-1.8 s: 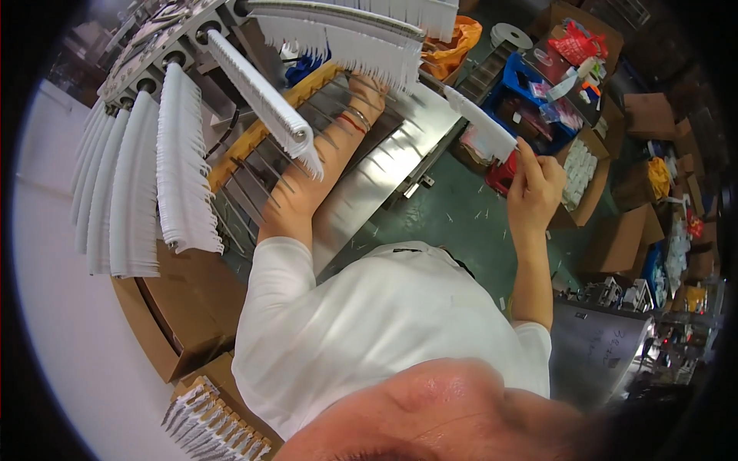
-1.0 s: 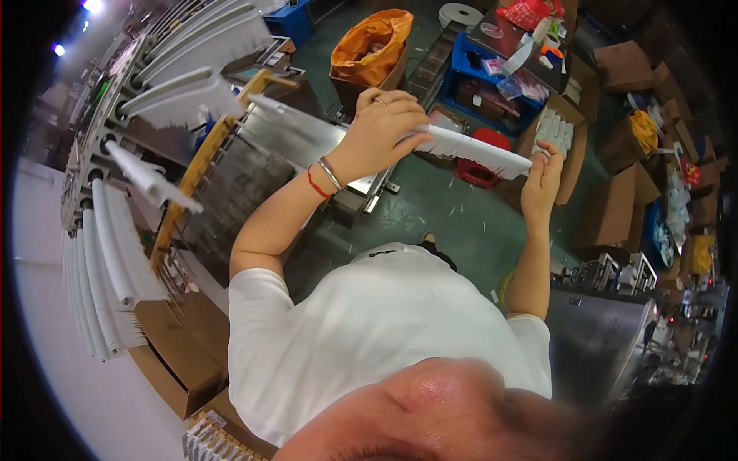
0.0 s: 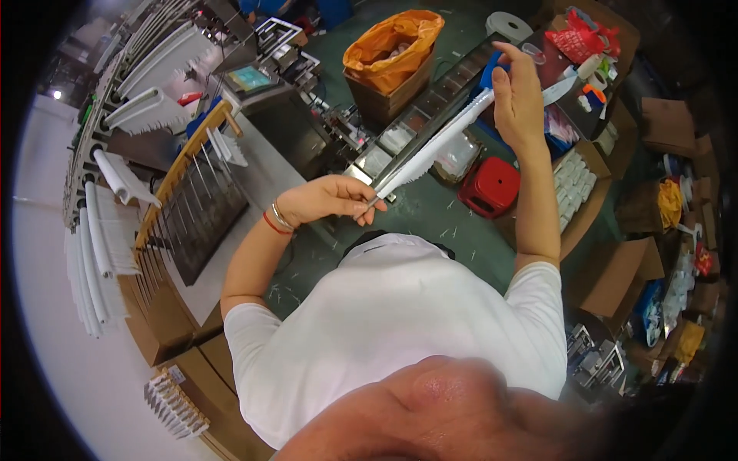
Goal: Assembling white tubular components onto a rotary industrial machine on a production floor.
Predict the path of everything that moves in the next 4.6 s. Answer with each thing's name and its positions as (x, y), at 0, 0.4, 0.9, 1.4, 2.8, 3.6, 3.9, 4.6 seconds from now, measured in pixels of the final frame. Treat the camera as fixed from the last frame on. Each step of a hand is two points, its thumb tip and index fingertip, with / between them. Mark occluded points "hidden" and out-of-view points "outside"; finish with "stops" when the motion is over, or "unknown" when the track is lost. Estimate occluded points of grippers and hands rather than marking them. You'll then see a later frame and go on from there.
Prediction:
thin metal rod: (431, 145) (366, 35) (302, 14) outside (189, 17) (183, 20) outside (377, 178)
long bunch of white tubes: (436, 145) (357, 37) (281, 24) outside (147, 47) (143, 48) (150, 60) (150, 60)
left hand: (364, 208)/(381, 208) (384, 120)/(392, 112) (356, 131)/(359, 117) (288, 173)/(288, 167) (273, 197)/(269, 186) (280, 197)/(275, 188) (282, 195)/(278, 187) (380, 199)/(387, 205)
right hand: (502, 67)/(505, 47) (372, 129)/(383, 118) (365, 58)/(366, 53) outside outside outside outside (393, 96)/(382, 68)

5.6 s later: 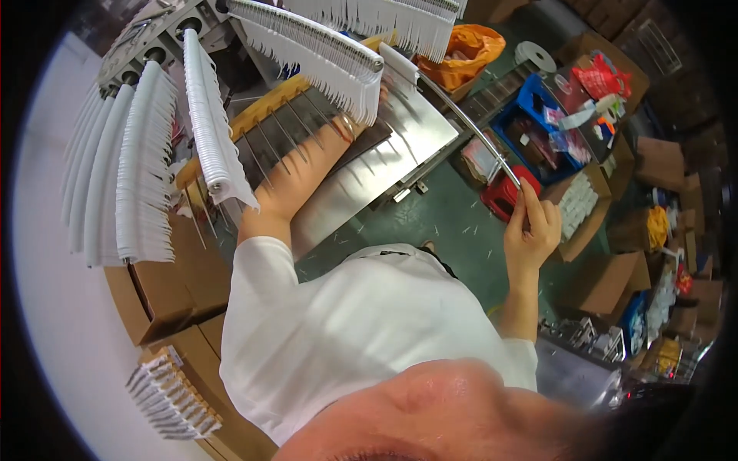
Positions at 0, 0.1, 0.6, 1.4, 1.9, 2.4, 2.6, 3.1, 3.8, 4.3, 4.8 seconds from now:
thin metal rod: (467, 121) (469, 119) (432, 164) (295, 153) hidden hidden hidden hidden hidden hidden hidden
wooden rack with mostly bare metal pins: (270, 104) (270, 104) (270, 104) (270, 104) (277, 102) (286, 196) (265, 358) outside outside stops
wooden pin rack full of white tubes: hidden hidden hidden hidden hidden hidden hidden (203, 440) (204, 425) (204, 440) (245, 441)
bunch of white tubes: (399, 69) (407, 72) (472, 187) (316, 148) stops
left hand: (371, 70)/(382, 68) (364, 65)/(368, 59) (414, 182)/(424, 147) (293, 177)/(292, 167) (185, 210)/(213, 185) (183, 366)/(205, 333) (231, 457)/(223, 438) (376, 448)/(371, 446) (229, 440)/(223, 437) (237, 451)/(232, 446) outside
right hand: (524, 195)/(526, 178) (523, 189)/(523, 172) (510, 196)/(508, 186) (342, 126)/(344, 114) (437, 38)/(413, 34) (422, 150)/(391, 135) (334, 321)/(322, 320) outside (231, 379)/(231, 383) (225, 411)/(235, 415) (268, 401)/(272, 402)

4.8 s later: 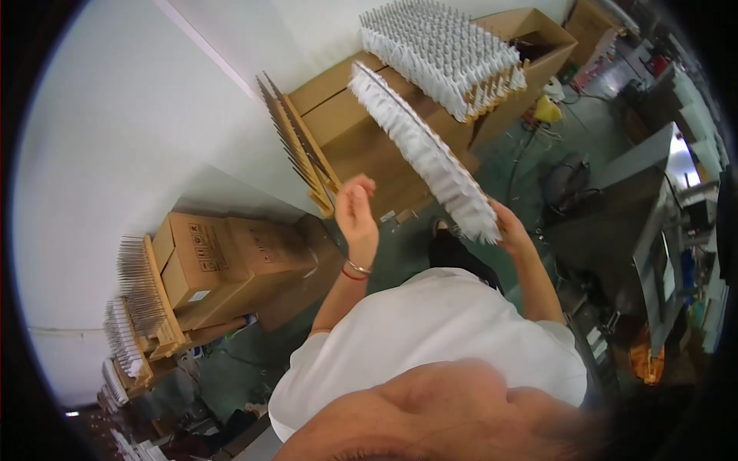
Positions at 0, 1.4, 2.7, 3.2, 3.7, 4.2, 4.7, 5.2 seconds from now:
wooden pin rack full of white tubes: (424, 150) (669, 296) (682, 223) (691, 218) (703, 238) (688, 230) (676, 226) (690, 224)
bunch of white tubes: (668, 277) (668, 277) (668, 277) (668, 277) (668, 277) (668, 277) (668, 277) (654, 260)
left hand: (357, 190)/(366, 179) (637, 215)/(637, 214) (670, 188)/(668, 175) (680, 192)/(673, 171) (666, 176)/(664, 168) (646, 184)/(647, 163) (631, 167)/(639, 170) (627, 200)/(627, 203)
right hand: (492, 201)/(475, 201) (679, 351)/(680, 337) (696, 305)/(694, 292) (702, 312)/(701, 300) (672, 367)/(674, 354) (672, 316)/(674, 314) (663, 295)/(665, 295) (655, 287)/(658, 284)

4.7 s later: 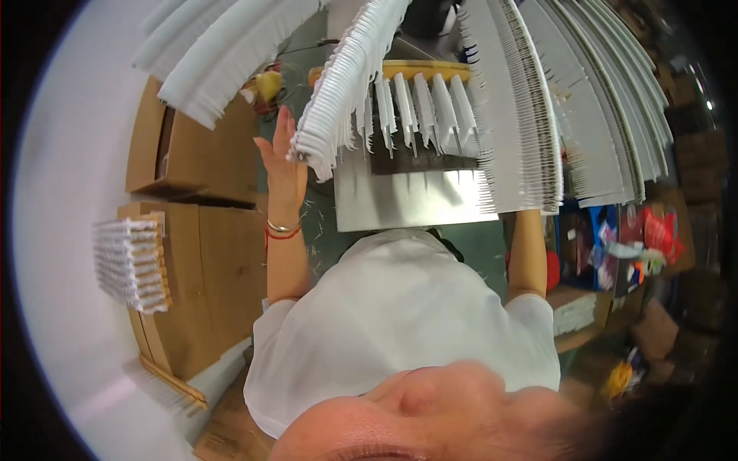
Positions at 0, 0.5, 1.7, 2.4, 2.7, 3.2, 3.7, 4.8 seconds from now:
thin metal rod: hidden (404, 162) (350, 236) (368, 235) (379, 243) (427, 283) (468, 368) (608, 185)
wooden pin rack full of white tubes: (422, 83) (488, 87) stops
bunch of white tubes: (459, 141) (420, 176) (298, 289) (325, 246) (324, 258) (402, 292) (474, 385) (612, 190)
left hand: (273, 143)/(294, 118) (321, 158)/(333, 149) (324, 87)/(338, 82) (330, 158)/(352, 154) (345, 145)/(355, 112) (337, 206)/(357, 195) (424, 318)/(412, 323) (580, 255)/(586, 250)
right hand: (505, 154)/(510, 146) (464, 188)/(464, 182) (356, 342)/(354, 336) (376, 343)/(382, 333) (372, 353)/(377, 342) (438, 376)/(454, 368) (513, 404)/(522, 393) (589, 244)/(591, 243)

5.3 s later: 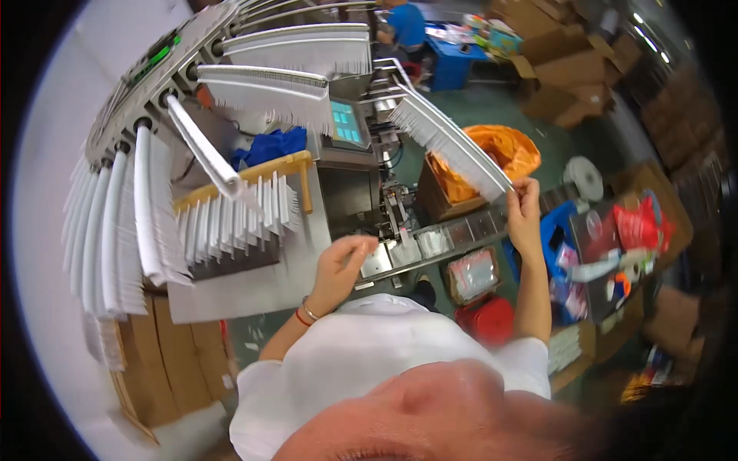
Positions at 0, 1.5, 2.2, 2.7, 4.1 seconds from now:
thin metal rod: (459, 134) (457, 100) (405, 13) (320, 6) (370, 14)
bunch of white tubes: (450, 143) (461, 107) (425, 21) (323, 14) (318, 19)
left hand: (364, 245)/(372, 240) (385, 84)/(386, 78) (366, 212)/(355, 193) (314, 243)/(314, 254) (314, 244)/(314, 252)
right hand: (510, 192)/(513, 187) (518, 122)/(519, 119) (489, 34)/(488, 33) (402, 2)/outside (423, 15)/(422, 12)

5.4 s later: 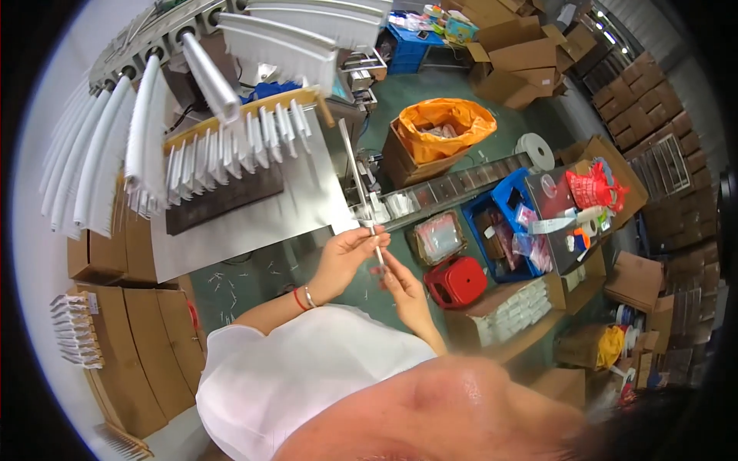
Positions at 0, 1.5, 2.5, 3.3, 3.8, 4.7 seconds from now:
thin metal rod: (361, 192) (130, 262) (161, 271) (246, 306) (301, 405) (450, 159)
bunch of white tubes: hidden (130, 268) (162, 288) (244, 314) (302, 407) (442, 156)
left hand: (372, 241)/(381, 232) (151, 177)/(154, 181) (162, 189)/(168, 189) (159, 229)/(171, 240) (246, 358)/(249, 363) (423, 251)/(429, 243)
right hand: (383, 275)/(378, 260) (142, 335)/(131, 324) (171, 351)/(166, 344) (281, 391)/(295, 383) (378, 453)/(413, 423) (435, 234)/(442, 232)

